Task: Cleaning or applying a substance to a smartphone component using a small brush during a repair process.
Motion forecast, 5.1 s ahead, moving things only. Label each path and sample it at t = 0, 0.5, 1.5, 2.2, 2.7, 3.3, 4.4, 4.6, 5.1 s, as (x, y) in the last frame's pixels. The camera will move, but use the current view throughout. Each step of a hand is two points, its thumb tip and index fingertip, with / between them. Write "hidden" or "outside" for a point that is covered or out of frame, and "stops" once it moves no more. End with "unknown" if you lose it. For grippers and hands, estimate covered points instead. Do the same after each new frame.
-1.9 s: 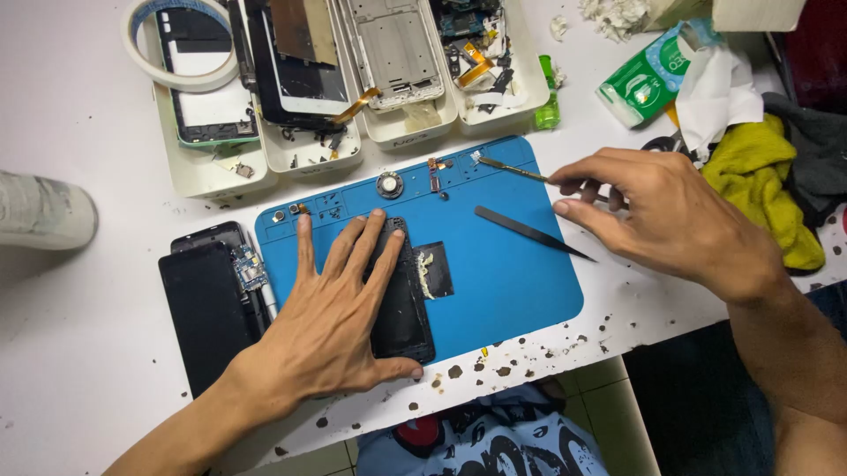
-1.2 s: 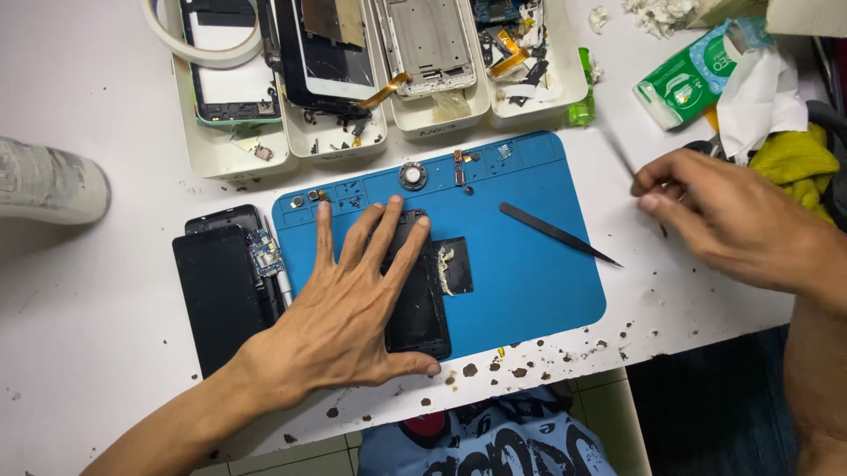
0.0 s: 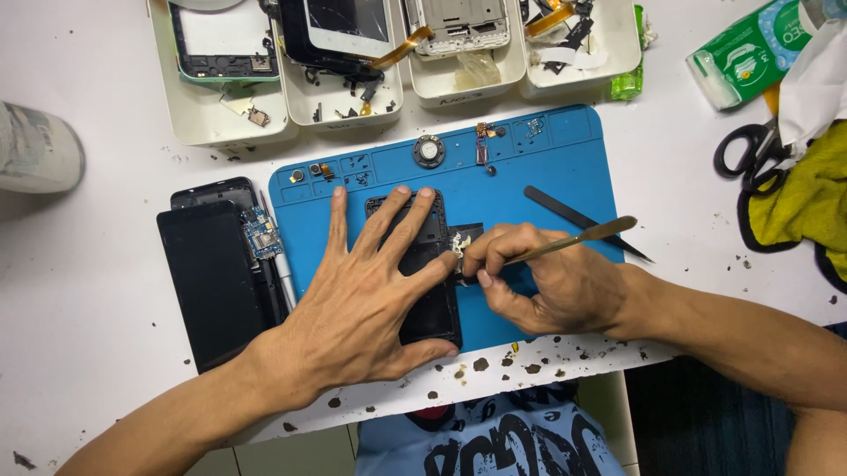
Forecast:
long brass-colored metal spatula tool: (549, 247) (548, 278) (569, 220) (570, 268) (572, 257) (545, 191) (560, 213) (568, 214) (567, 242)
left hand: (457, 354)/(450, 265) (452, 354)/(445, 261) (451, 356)/(444, 262) (450, 355)/(442, 262) (450, 355)/(442, 263) (449, 355)/(446, 261) (453, 354)/(447, 241) (451, 355)/(447, 247) (452, 355)/(440, 261)
right hand: (481, 284)/(491, 270) (478, 289)/(493, 281) (492, 266)/(512, 252) (484, 291)/(507, 280) (491, 289)/(510, 279) (521, 219)/(490, 208) (484, 250)/(480, 234) (485, 257)/(491, 235) (480, 274)/(489, 258)

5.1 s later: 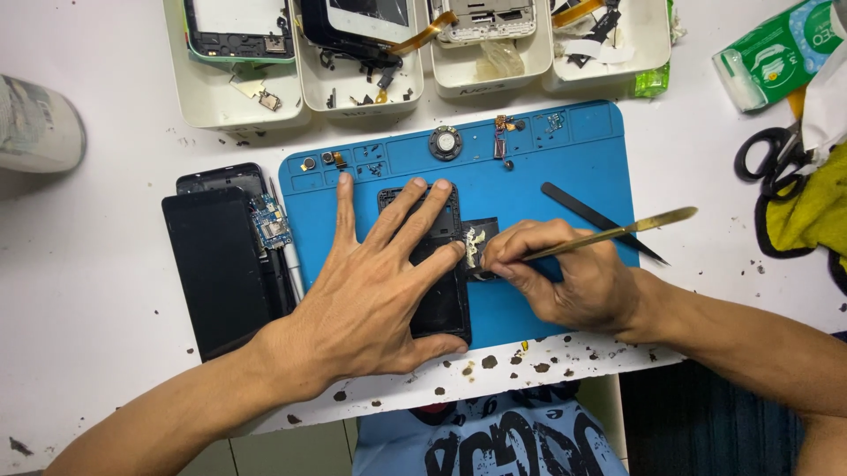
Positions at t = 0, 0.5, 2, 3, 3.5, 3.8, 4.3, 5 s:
long brass-colored metal spatula tool: (589, 241) (594, 252) (598, 242) (595, 231) (596, 242) (582, 168) (612, 173) (604, 184)
right hand: (496, 270)/(507, 255) (507, 271)/(513, 261) (508, 263)/(517, 253) (503, 256)/(518, 241) (501, 257)/(511, 244) (528, 200)/(533, 190) (522, 221)/(530, 207) (515, 214)/(530, 204)

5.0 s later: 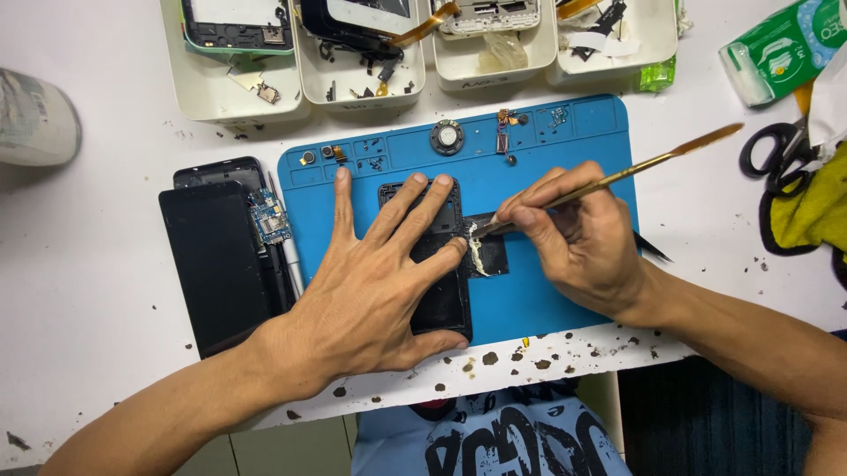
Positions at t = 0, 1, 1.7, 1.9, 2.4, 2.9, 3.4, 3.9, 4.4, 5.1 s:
long brass-colored metal spatula tool: (607, 181) (607, 207) (613, 194) (621, 177) (606, 200) (607, 208) (613, 194) (599, 226) (603, 233) (605, 221)
right hand: (516, 212)/(532, 201) (506, 223)/(524, 208) (512, 212)/(531, 201) (523, 204)/(538, 193) (506, 222)/(522, 207) (507, 224)/(525, 209) (515, 219)/(531, 209) (502, 246)/(514, 233) (507, 246)/(517, 233) (508, 251)/(524, 233)

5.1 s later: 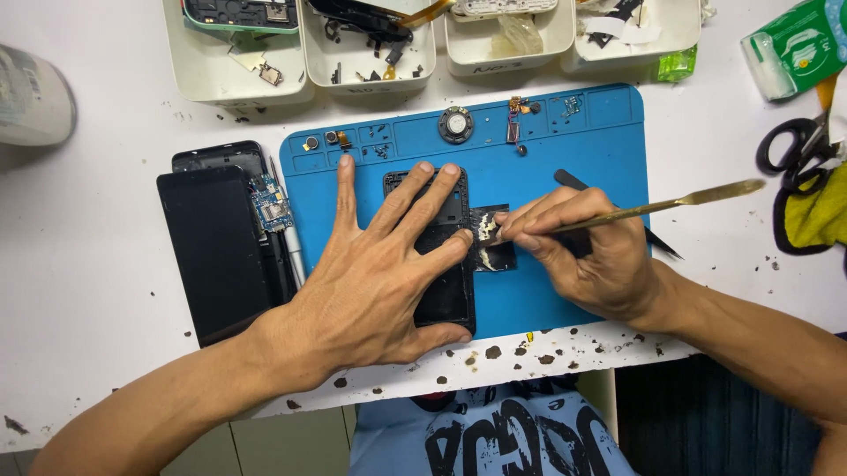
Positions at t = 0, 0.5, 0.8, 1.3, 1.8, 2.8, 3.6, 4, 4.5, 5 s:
long brass-colored metal spatula tool: (622, 214) (618, 212) (629, 206) (629, 209) (623, 218) (599, 161) (660, 125) (624, 158) (622, 172) (722, 178)
left hand: (465, 340)/(469, 238) (465, 340)/(469, 238) (467, 340)/(471, 240) (468, 341)/(470, 239) (465, 341)/(472, 237) (474, 343)/(487, 245) (477, 342)/(485, 247) (476, 343)/(482, 253) (474, 344)/(483, 251) (476, 343)/(487, 248)
right hand: (518, 244)/(536, 225) (517, 244)/(530, 226) (525, 236)/(541, 219) (528, 239)/(545, 225) (526, 245)/(536, 234) (538, 205)/(542, 192) (585, 166)/(590, 152) (541, 208)/(541, 194) (543, 210)/(541, 194) (599, 218)/(598, 196)

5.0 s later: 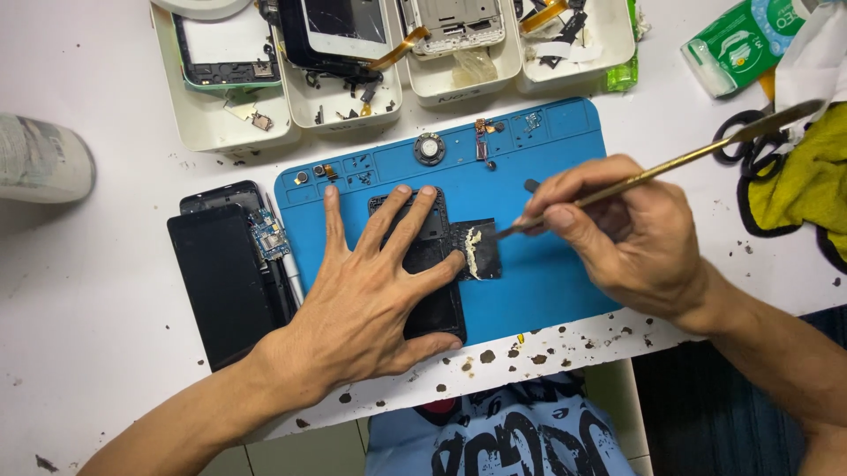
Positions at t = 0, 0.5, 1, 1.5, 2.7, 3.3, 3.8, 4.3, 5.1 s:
long brass-colored metal spatula tool: (648, 173) (578, 248) (584, 232) (600, 209) (593, 242) (608, 207) (571, 199) (573, 207) (576, 234)
right hand: (552, 219)/(549, 199) (504, 272)/(505, 257) (504, 265)/(512, 250) (527, 244)/(533, 234) (512, 269)/(521, 256) (538, 239)/(546, 231) (501, 241)/(503, 227) (504, 245)/(507, 234) (502, 249)/(507, 239)

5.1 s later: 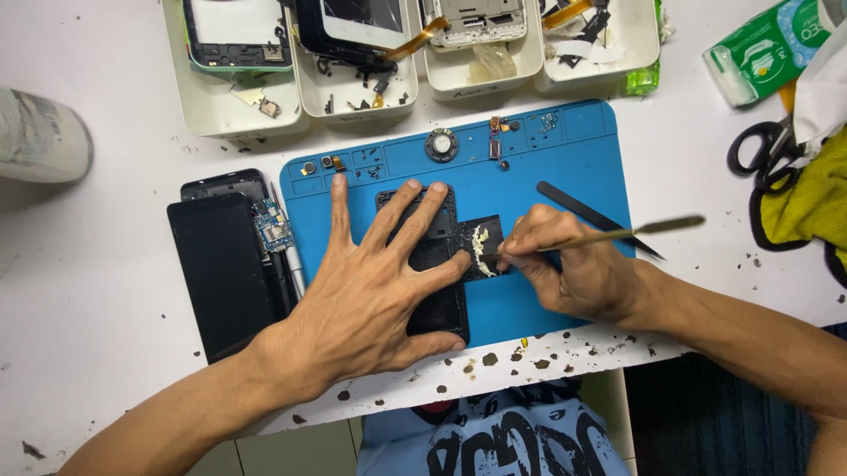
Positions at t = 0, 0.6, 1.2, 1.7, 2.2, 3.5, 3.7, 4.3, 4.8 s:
long brass-colored metal spatula tool: (590, 239) (596, 168) (579, 216) (583, 204) (591, 186) (594, 197) (589, 180) (597, 174) (599, 169)
right hand: (512, 251)/(519, 242) (503, 229)/(530, 198) (492, 246)/(517, 230) (503, 239)/(525, 225) (507, 225)/(532, 212) (503, 221)/(529, 213) (501, 219)/(524, 204) (510, 212)/(534, 200) (511, 209)/(534, 195)

